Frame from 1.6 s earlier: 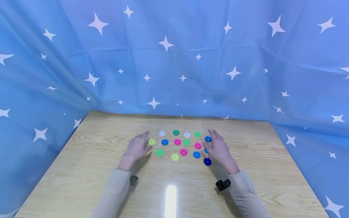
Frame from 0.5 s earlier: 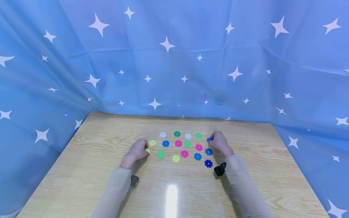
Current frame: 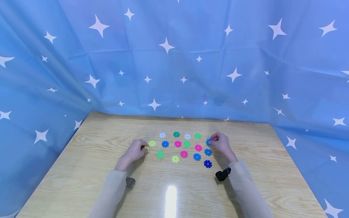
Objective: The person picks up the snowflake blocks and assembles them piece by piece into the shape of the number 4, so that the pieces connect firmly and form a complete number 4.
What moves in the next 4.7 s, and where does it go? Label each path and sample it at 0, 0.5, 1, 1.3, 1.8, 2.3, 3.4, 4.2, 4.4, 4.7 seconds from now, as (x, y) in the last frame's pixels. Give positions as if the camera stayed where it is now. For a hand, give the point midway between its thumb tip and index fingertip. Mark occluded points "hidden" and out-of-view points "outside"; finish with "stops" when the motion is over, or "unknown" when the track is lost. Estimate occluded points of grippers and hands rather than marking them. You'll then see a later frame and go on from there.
yellow snowflake block: (147, 148) (153, 147) (163, 146) (170, 145) (173, 145) (173, 146) (170, 141) stops
blue snowflake block: (209, 142) (201, 144) (185, 146) (180, 146) (179, 145) (178, 146) (176, 142) stops
left hand: (152, 150) (156, 147) (166, 146) (174, 146) (176, 145) (175, 146) (173, 142) stops
right hand: (215, 141) (207, 143) (190, 145) (186, 145) (185, 145) (184, 146) (198, 142) (213, 152) stops

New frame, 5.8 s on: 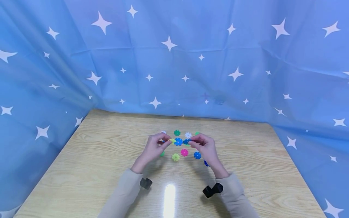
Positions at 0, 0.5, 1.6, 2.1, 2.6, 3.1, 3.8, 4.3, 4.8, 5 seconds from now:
yellow snowflake block: (173, 141) (173, 141) (166, 136) (161, 134) (158, 132) (158, 132) (159, 132) stops
blue snowflake block: (178, 142) (178, 143) (174, 138) (168, 136) (166, 133) (165, 133) (166, 133) stops
blue snowflake block: (187, 142) (185, 142) (181, 138) (175, 135) (173, 133) (172, 132) (173, 133) stops
dark blue snowflake block: (206, 163) (206, 163) (206, 163) (206, 163) (207, 162) (208, 162) (203, 153) (189, 140) (184, 135) (183, 136)
left hand: (176, 142) (176, 143) (183, 141) (177, 138) stops
right hand: (194, 142) (192, 143) (188, 138) (197, 140) (211, 159) (214, 164) (210, 151) (196, 138) (191, 133) (190, 134)

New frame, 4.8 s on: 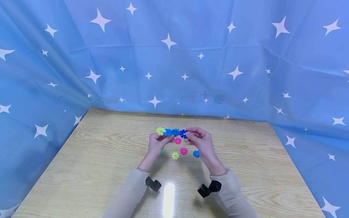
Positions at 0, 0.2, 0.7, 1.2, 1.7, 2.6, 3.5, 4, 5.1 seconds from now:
yellow snowflake block: (160, 131) (160, 131) (159, 133) (157, 132) (156, 134) (159, 138) (150, 131) stops
blue snowflake block: (168, 133) (168, 132) (167, 134) (164, 134) (163, 136) (166, 141) (157, 132) stops
blue snowflake block: (176, 132) (175, 132) (174, 132) (171, 134) (170, 137) (172, 142) (164, 131) stops
dark blue snowflake block: (183, 134) (182, 134) (180, 134) (177, 135) (176, 140) (177, 144) (171, 132) stops
blue snowflake block: (196, 154) (196, 154) (196, 154) hidden hidden hidden (196, 154) (197, 154) (183, 132)
left hand: (177, 135) (176, 135) (177, 135) (174, 135) (173, 140) (175, 143) (168, 134) stops
right hand: (191, 132) (189, 132) (187, 132) (184, 134) (182, 140) (184, 143) (201, 150) (201, 156) (190, 132)

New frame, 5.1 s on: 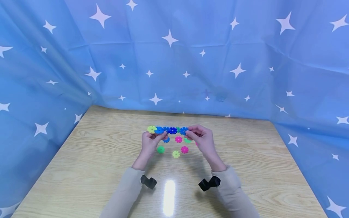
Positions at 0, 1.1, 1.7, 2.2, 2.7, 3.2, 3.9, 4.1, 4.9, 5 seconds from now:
yellow snowflake block: (152, 130) (152, 130) (146, 129) (145, 128) (142, 126) (137, 126) (136, 126) (135, 126) (139, 126) (140, 127)
blue snowflake block: (159, 130) (159, 131) (153, 130) (152, 129) (149, 128) (144, 128) (143, 128) (142, 127) (146, 128) (147, 128)
blue snowflake block: (166, 130) (166, 131) (161, 130) (158, 130) (155, 129) (151, 129) (150, 127) (150, 127) (153, 129) (154, 129)
dark blue snowflake block: (173, 131) (173, 133) (168, 131) (165, 131) (162, 130) (158, 130) (157, 129) (156, 129) (160, 130) (161, 130)
blue snowflake block: (184, 131) (179, 132) (174, 131) (172, 131) (169, 130) (165, 130) (164, 128) (164, 128) (168, 130) (168, 131)
pink snowflake block: hidden hidden hidden hidden hidden (199, 143) (200, 143) (198, 144) (183, 133) (181, 132)
right hand: (191, 131) (185, 132) (181, 130) (179, 130) (186, 132) (203, 141) (205, 144) (205, 143) (190, 131) (188, 130)

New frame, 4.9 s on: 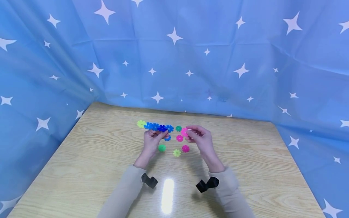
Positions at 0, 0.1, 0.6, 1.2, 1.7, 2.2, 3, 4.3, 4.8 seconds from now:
pink snowflake block: (185, 132) (183, 130) (179, 131) (178, 129) (178, 127) (176, 125) stops
light green snowflake block: (201, 131) (201, 131) (201, 131) (201, 131) (201, 131) (201, 131) (199, 130) (192, 131) (184, 128)
right hand: (192, 130) (190, 129) (186, 129) (183, 128) (183, 127) (184, 125) (203, 129) (198, 132) (191, 130)

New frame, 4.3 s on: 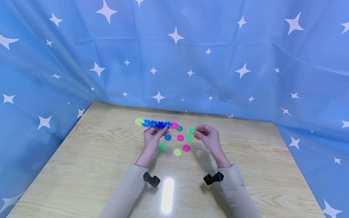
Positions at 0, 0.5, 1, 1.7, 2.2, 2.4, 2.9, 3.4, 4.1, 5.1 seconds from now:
yellow snowflake block: (139, 122) (141, 122) (140, 121) (141, 121) (141, 121) (142, 116) (163, 99) (186, 92) (196, 95) (196, 96)
blue snowflake block: (146, 124) (148, 123) (148, 123) (149, 123) (148, 123) (149, 120) (166, 107) (185, 100) (192, 102) (190, 102)
blue snowflake block: (153, 124) (155, 124) (155, 124) (155, 124) (154, 125) (156, 122) (168, 113) (183, 107) stops
dark blue snowflake block: (160, 125) (162, 126) (162, 125) (162, 125) (162, 127) (162, 124) (170, 119) (182, 114) (182, 113) (180, 111)
blue snowflake block: (167, 125) (169, 125) (169, 125) (169, 126) (169, 127) (170, 125) (174, 124) (182, 120) (178, 119) (175, 116)
light green snowflake block: (193, 131) (185, 128) (185, 127) (184, 128) (182, 130) (183, 129) (177, 134) (181, 130) (174, 129) (168, 126)
left hand: (170, 128) (172, 129) (171, 130) (172, 130) (171, 130) (172, 129) (175, 124) (180, 129) (176, 128) (171, 126)
right hand: (199, 131) (192, 129) (193, 129) (190, 130) (188, 132) (188, 132) (182, 136) (184, 131) (184, 132) (189, 149)

